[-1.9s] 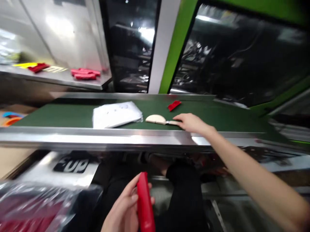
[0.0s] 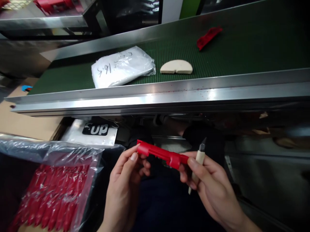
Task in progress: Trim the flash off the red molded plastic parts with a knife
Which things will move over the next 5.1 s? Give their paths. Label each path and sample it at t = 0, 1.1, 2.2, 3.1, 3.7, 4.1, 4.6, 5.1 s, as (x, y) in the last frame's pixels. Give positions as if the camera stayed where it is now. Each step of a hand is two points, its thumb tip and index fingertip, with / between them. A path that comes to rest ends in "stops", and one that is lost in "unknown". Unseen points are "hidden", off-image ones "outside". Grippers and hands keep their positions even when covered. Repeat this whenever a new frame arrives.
cream-handled trimming knife: (199, 162) (195, 171) (196, 184) (187, 158) (193, 163) (192, 166) (187, 181) (184, 196)
red molded plastic part: (162, 155) (157, 162) (162, 166) (158, 201) (158, 204) (157, 200) (153, 194) (148, 183)
left hand: (138, 153)/(141, 147) (151, 156)/(146, 148) (144, 154)/(147, 145) (158, 173)/(162, 158) (158, 176)/(163, 160) (157, 173)/(163, 160) (150, 167)/(158, 156) (146, 157)/(154, 148)
right hand: (191, 160)/(181, 157) (182, 174)/(170, 163) (179, 188)/(175, 183) (189, 167)/(171, 155) (191, 171)/(172, 161) (190, 172)/(172, 163) (187, 187)/(169, 178) (186, 202)/(164, 196)

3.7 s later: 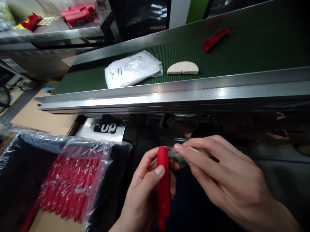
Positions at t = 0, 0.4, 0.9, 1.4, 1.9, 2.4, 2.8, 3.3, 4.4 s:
cream-handled trimming knife: (196, 151) (196, 154) (191, 168) (189, 182) (196, 186) (205, 152) (205, 152) (208, 151) (204, 158)
red molded plastic part: (163, 187) (163, 185) (159, 179) (155, 170) (150, 159) (158, 179) (160, 178) (159, 181) (161, 187)
left hand: (164, 163)/(169, 151) (163, 161)/(168, 151) (157, 156)/(164, 148) (153, 147)/(161, 141) (146, 138)/(151, 131) (175, 167)/(166, 152) (177, 164)/(168, 150) (175, 167)/(173, 153) (169, 170)/(182, 158)
right hand: (195, 162)/(177, 150) (194, 163)/(177, 152) (191, 176)/(174, 166) (190, 191)/(169, 183) (198, 195)/(175, 187) (201, 158)/(180, 147) (202, 161)/(182, 150) (205, 158)/(188, 148) (203, 166)/(185, 157)

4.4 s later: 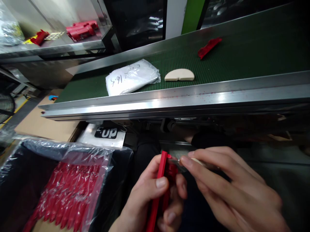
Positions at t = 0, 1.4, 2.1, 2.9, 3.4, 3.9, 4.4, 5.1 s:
cream-handled trimming knife: (201, 163) (202, 160) (217, 152) hidden hidden (277, 166) (246, 164) (202, 155)
red molded plastic part: (160, 192) (165, 197) (163, 200) (232, 69) (228, 66) stops
red molded plastic part: (209, 48) (209, 48) (209, 48) (209, 48) (214, 33) (245, 131) (188, 162) (163, 157)
left hand: (166, 175)/(179, 163) (162, 175)/(181, 171) (159, 169)/(176, 172) (231, 72)/(243, 57) (223, 37)/(217, 34) (247, 110)/(234, 114) (173, 163)/(169, 150) (138, 155)/(144, 154)
right hand: (200, 171)/(182, 162) (199, 168)/(184, 163) (214, 163)/(202, 156) unknown

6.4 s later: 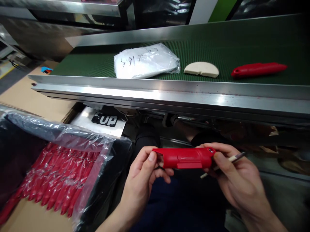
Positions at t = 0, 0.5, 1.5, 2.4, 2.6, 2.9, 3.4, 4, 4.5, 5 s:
cream-handled trimming knife: (229, 160) (236, 169) (224, 181) (220, 166) (220, 174) (226, 186) (215, 150) (209, 155) (208, 155) (208, 167)
red molded plastic part: (184, 158) (189, 156) (192, 156) (194, 158) (197, 164) (195, 167) (189, 179) (190, 183) (188, 185) (180, 178)
left hand: (155, 152)/(162, 155) (158, 149)/(169, 152) (170, 148)/(171, 150) (171, 157)/(189, 168) (174, 156)/(189, 165) (173, 153)/(184, 157) (186, 166)/(181, 147) (187, 169)/(179, 149) (176, 159)/(180, 151) (170, 153)/(173, 146)
right hand: (214, 153)/(207, 146) (215, 166)/(211, 154) (193, 180)/(196, 163) (200, 161)/(191, 152) (201, 166)/(191, 158) (200, 179)/(190, 173) (213, 162)/(204, 148) (210, 166)/(200, 153) (209, 166)/(199, 154) (205, 177)/(189, 166)

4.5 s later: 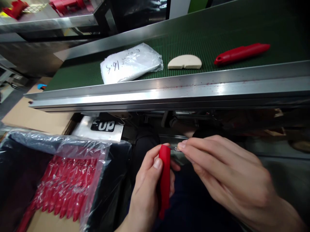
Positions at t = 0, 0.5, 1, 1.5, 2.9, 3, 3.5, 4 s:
cream-handled trimming knife: (191, 149) (192, 161) (187, 176) (189, 189) (220, 139) (216, 148) (213, 151) (218, 150)
red molded plastic part: (164, 180) (160, 174) (156, 167) (152, 157) (166, 180) (166, 179) (168, 178) (169, 189)
left hand: (162, 157)/(168, 148) (156, 151)/(162, 144) (152, 144)/(160, 137) (149, 136)/(157, 129) (184, 172)/(176, 153) (182, 174)/(177, 153) (180, 172)/(181, 151) (164, 164)/(193, 162)
right hand: (195, 159)/(181, 149) (191, 170)/(174, 162) (190, 183)/(170, 177) (194, 193)/(176, 188) (209, 150)/(196, 139) (208, 153)/(192, 143) (205, 159)/(186, 153) (219, 162)/(198, 156)

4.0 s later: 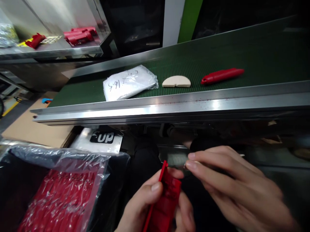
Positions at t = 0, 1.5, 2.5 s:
cream-handled trimming knife: (206, 164) (220, 150) (176, 192)
red molded plastic part: (163, 201) (182, 226) (146, 168)
left hand: (160, 177)/(184, 175) (175, 212)/outside (135, 143)/(150, 136)
right hand: (208, 175)/(188, 169) (216, 157)/(201, 156) (180, 202)/(160, 196)

